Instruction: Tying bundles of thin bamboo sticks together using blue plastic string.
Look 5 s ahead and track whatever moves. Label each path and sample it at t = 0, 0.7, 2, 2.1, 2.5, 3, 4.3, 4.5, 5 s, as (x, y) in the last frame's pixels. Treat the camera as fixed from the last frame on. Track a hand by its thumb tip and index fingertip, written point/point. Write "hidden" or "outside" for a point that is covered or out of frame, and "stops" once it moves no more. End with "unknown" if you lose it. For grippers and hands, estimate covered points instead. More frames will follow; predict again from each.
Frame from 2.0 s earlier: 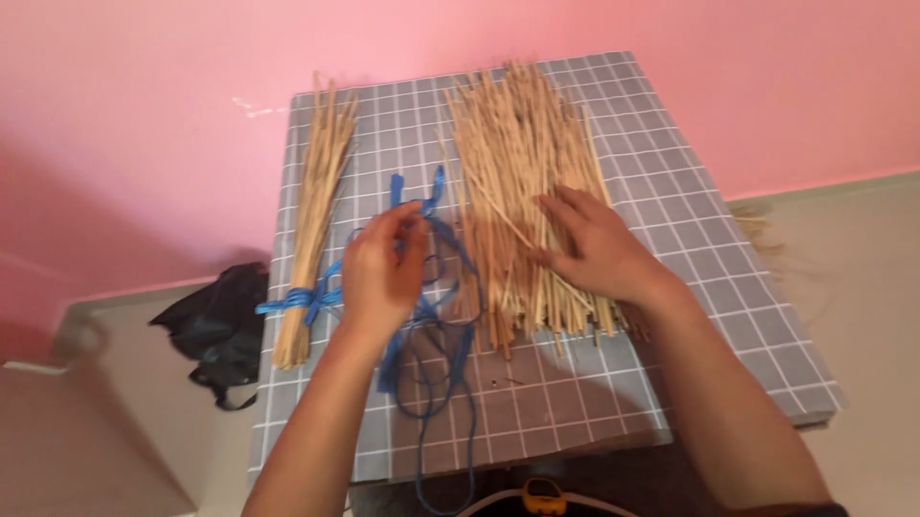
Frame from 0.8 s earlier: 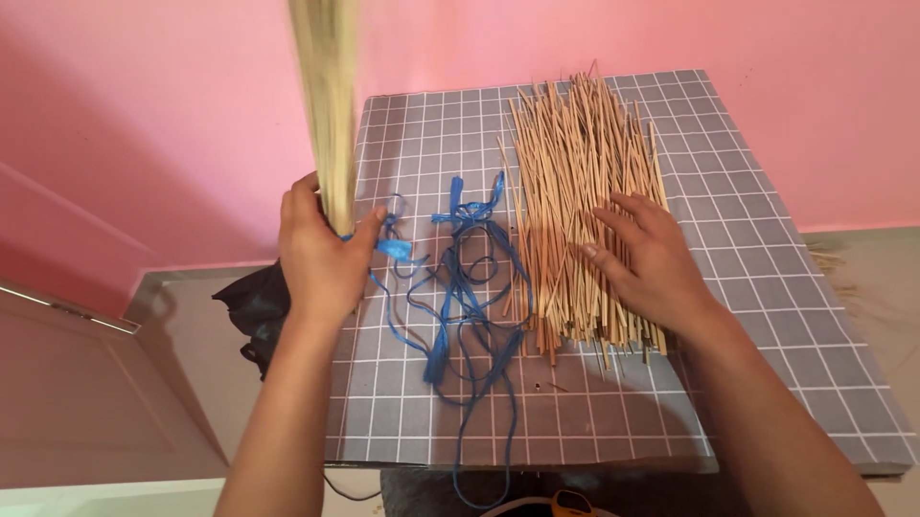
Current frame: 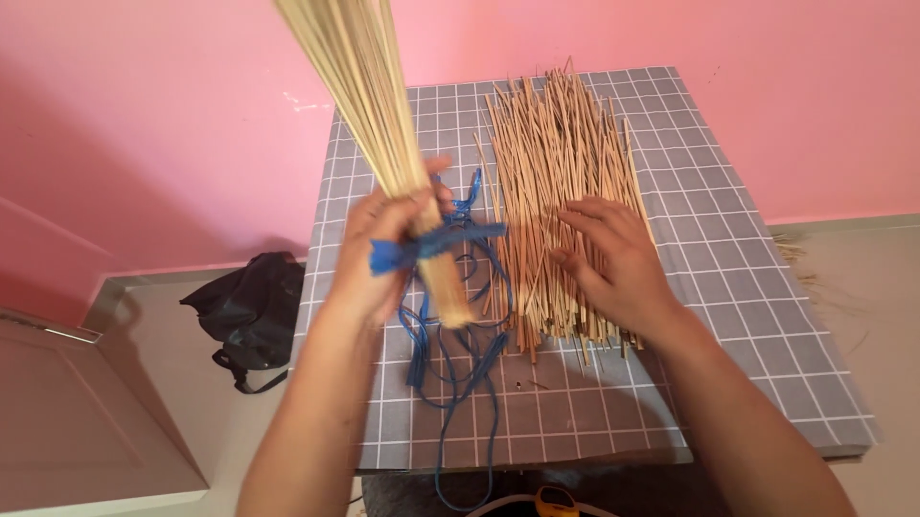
small bundle of bamboo sticks: (385, 136) (433, 178) (426, 193) (417, 194) (424, 194) (420, 194) (367, 206) (385, 194) (381, 201)
blue plastic string: (431, 243) (499, 290) (508, 294) (506, 287) (508, 295) (509, 292) (472, 262) (474, 280) (482, 283)
left hand: (423, 192)/(431, 167) (482, 239)/(496, 236) (493, 251)/(490, 254) (484, 245)/(484, 245) (490, 249)/(490, 248) (487, 254)/(483, 252) (429, 227)/(435, 226) (442, 233)/(454, 231) (445, 240)/(457, 236)
right hand: (553, 253)/(555, 215) (516, 294)/(513, 280) (527, 290)/(520, 278) (532, 286)/(522, 269) (530, 289)/(521, 280) (531, 284)/(519, 266) (532, 314)/(516, 312) (590, 250)/(543, 249) (526, 288)/(518, 250)

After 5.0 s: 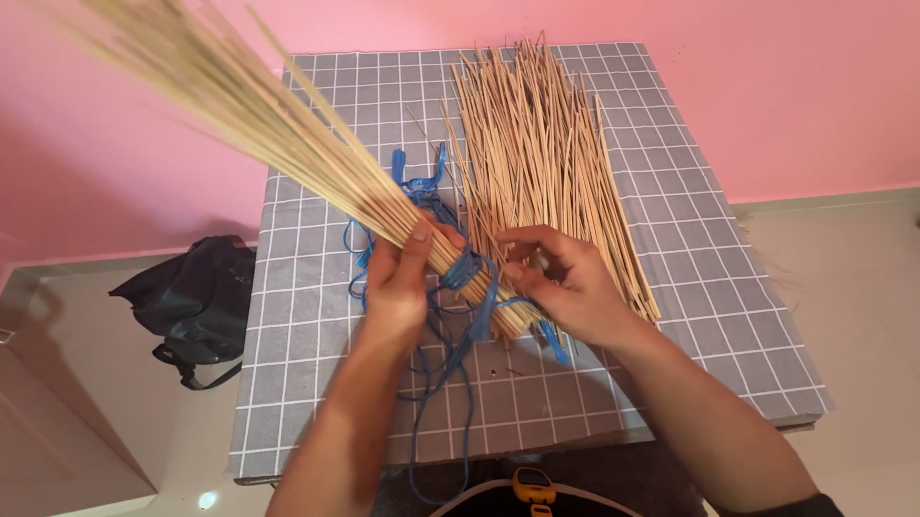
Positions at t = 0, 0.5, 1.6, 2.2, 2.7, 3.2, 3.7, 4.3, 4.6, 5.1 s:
small bundle of bamboo sticks: (349, 180) (361, 181) (326, 191) (333, 172) (333, 172) (367, 168) (369, 166) (354, 173) (328, 170) (316, 171)
blue plastic string: (463, 271) (472, 278) (427, 260) (466, 272) (467, 273) (486, 293) (488, 298) (483, 319) (464, 331) (465, 344)
left hand: (421, 224)/(433, 220) (421, 226)/(437, 217) (369, 210)/(386, 203) (426, 228)/(435, 226) (421, 223)/(434, 222) (458, 239)/(466, 237) (448, 235)/(458, 232) (437, 228)/(431, 220) (412, 217)/(407, 216) (398, 206)/(395, 205)
right hand: (506, 276)/(498, 235) (517, 268)/(489, 239) (522, 268)/(513, 268) (500, 288)/(499, 273) (476, 316)/(480, 245) (474, 321)/(480, 249) (481, 315)/(477, 236) (468, 338)/(460, 244) (458, 348)/(447, 253) (449, 320)/(438, 264)

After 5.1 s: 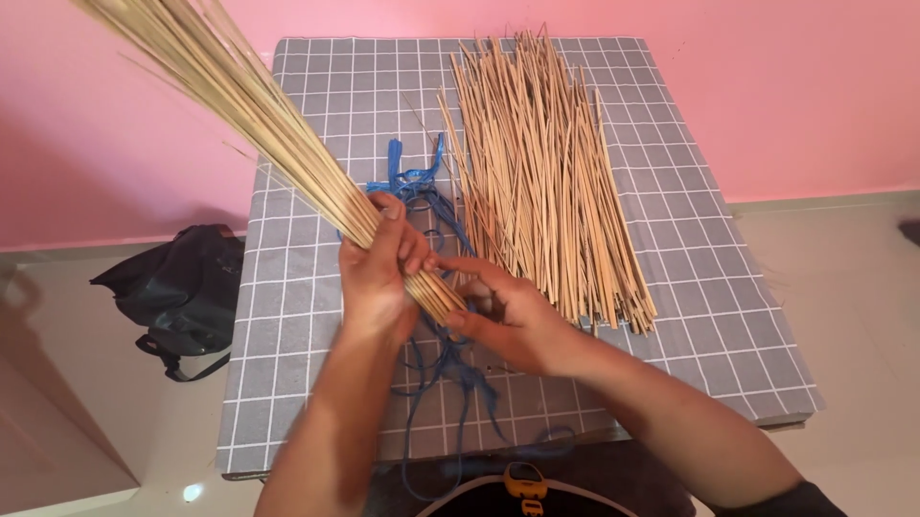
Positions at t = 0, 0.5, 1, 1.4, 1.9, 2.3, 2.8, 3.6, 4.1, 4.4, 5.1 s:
small bundle of bamboo sticks: (309, 165) (253, 185) (351, 167) (358, 164) (374, 173) (375, 169) (610, 134) (564, 160) (554, 168) (554, 171) hidden
blue plastic string: (460, 342) (485, 314) (594, 183) (473, 281) hidden hidden hidden hidden hidden hidden hidden
left hand: (393, 202)/(390, 200) (304, 195)/(309, 195) (403, 214)/(406, 207) (410, 219)/(414, 211) (433, 241)/(442, 242) (466, 257)/(471, 239) (480, 261)/(463, 224) (468, 252)/(462, 228) (479, 254)/(467, 228) (481, 256)/(467, 229) (487, 257)/(470, 227)
right hand: (445, 318)/(433, 261) (468, 315)/(464, 295) (658, 158)/(644, 174) (522, 242)/(487, 225) (453, 359)/(457, 297) (467, 330)/(456, 288) (587, 214)/(601, 173) (563, 244)/(591, 173) (559, 240)/(583, 201) (569, 231)/(585, 213) (548, 226)/(575, 184)

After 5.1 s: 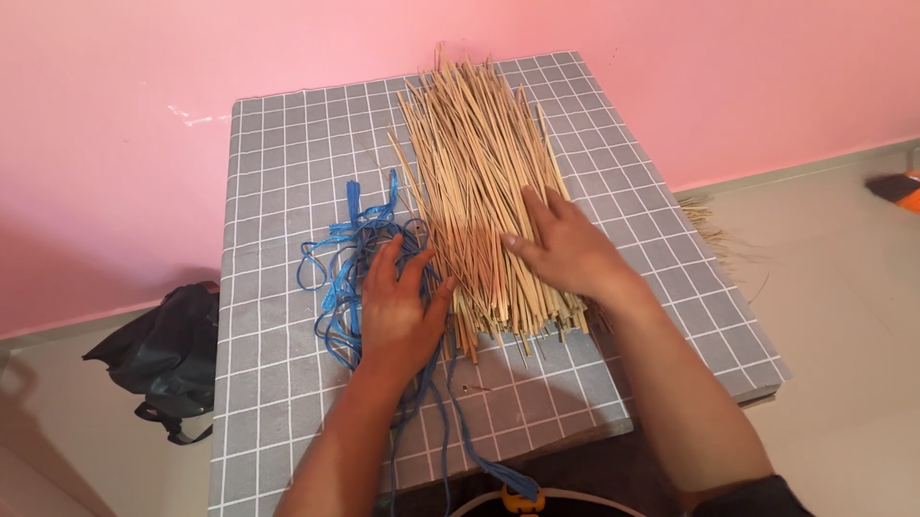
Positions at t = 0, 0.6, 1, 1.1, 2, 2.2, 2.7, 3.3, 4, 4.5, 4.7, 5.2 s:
left hand: (450, 275)/(431, 248) (480, 305)/(468, 266) (477, 297)/(459, 256) (479, 304)/(469, 255) (491, 290)/(461, 251) (488, 288)/(464, 247) (496, 289)/(472, 245) (480, 288)/(453, 254) (470, 285)/(461, 251) (457, 332)/(438, 301) (447, 395)/(420, 329) (440, 285)/(431, 262)
right hand: (503, 238)/(527, 193) (521, 244)/(538, 194) (498, 253)/(533, 194) (499, 254)/(533, 194) (516, 253)/(535, 189) (498, 245)/(528, 191) (511, 258)/(535, 189) (520, 243)/(547, 185) (512, 238)/(544, 189) (523, 238)/(538, 198) (515, 244)/(535, 190) (535, 248)/(536, 200)

